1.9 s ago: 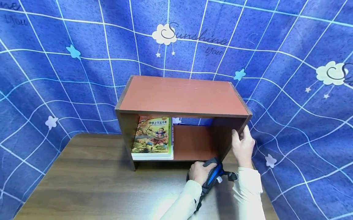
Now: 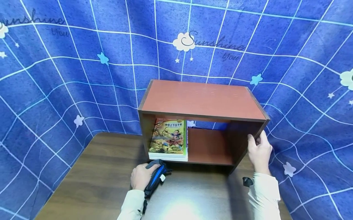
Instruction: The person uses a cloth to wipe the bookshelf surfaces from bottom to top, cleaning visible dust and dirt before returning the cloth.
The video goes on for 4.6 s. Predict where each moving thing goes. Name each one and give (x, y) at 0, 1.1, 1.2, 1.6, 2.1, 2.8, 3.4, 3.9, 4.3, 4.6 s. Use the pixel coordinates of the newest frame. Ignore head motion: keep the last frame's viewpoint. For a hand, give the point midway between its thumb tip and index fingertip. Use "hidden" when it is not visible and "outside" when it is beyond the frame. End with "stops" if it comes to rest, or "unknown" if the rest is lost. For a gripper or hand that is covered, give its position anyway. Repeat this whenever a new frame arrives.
dark gray and blue cloth pouch: (155, 177) (165, 193) (164, 193) (162, 193) (168, 189) (175, 185) (218, 164) (255, 86) (252, 89) (253, 91)
left hand: (152, 168) (159, 183) (159, 185) (146, 174) (139, 115) (144, 118) (142, 118) (143, 119) (143, 118) (141, 116)
right hand: (249, 134) (249, 133) (249, 133) (247, 141) unknown

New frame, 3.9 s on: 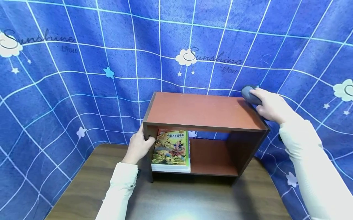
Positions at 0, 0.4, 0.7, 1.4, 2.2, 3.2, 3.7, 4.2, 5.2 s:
dark gray and blue cloth pouch: (254, 98) (251, 100) (253, 102) (262, 115) hidden (259, 108) (267, 121) (271, 125) (255, 164)
right hand: (251, 98) (249, 99) (250, 103) (259, 115) unknown

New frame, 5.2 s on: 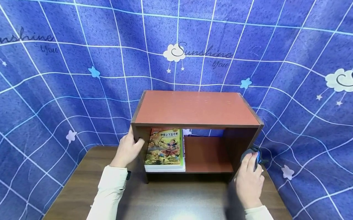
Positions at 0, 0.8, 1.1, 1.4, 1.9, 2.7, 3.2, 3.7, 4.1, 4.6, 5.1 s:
dark gray and blue cloth pouch: (250, 159) (240, 181) (237, 186) (237, 188) (266, 147) (262, 131) (253, 152) (244, 168) (240, 178) (235, 187) (211, 195)
right hand: (243, 161) (232, 179) (229, 184) (229, 189) (262, 151) (255, 137) (245, 155) (235, 173) (231, 182) (227, 190) (206, 200)

